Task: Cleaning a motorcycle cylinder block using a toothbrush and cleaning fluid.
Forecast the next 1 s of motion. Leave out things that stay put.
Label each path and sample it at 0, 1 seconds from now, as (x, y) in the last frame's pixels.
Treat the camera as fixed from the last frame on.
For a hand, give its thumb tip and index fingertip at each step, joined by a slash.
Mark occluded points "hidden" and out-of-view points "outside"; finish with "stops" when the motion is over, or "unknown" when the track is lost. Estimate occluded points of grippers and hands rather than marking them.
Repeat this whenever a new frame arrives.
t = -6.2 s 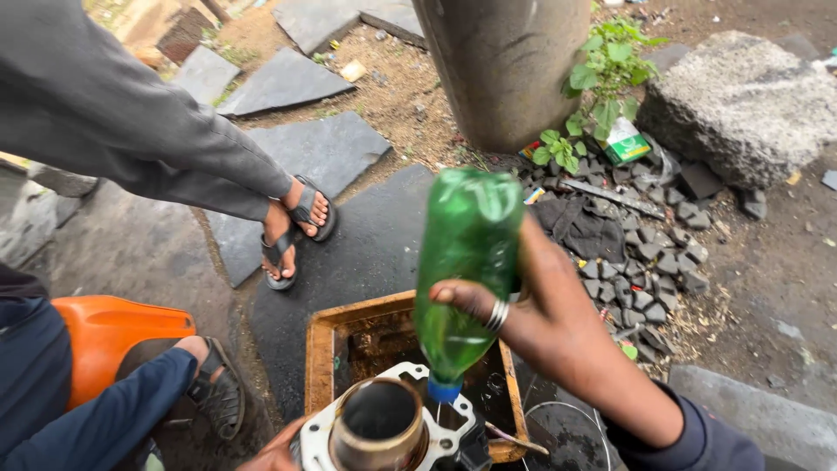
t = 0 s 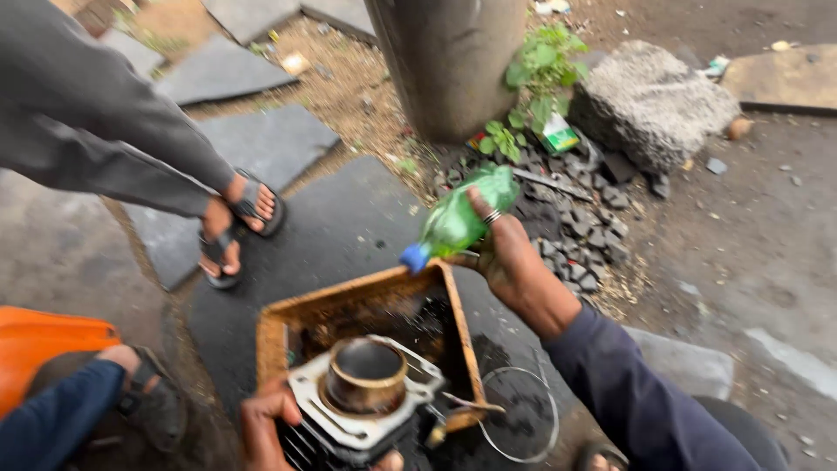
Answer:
green plastic bottle with blue cap: (460, 220) (522, 346)
motorcycle cylinder block: (364, 400) (308, 393)
left hand: outside/(306, 454) (367, 428)/(256, 397)
right hand: (476, 192)/(454, 206) (523, 354)/(537, 329)

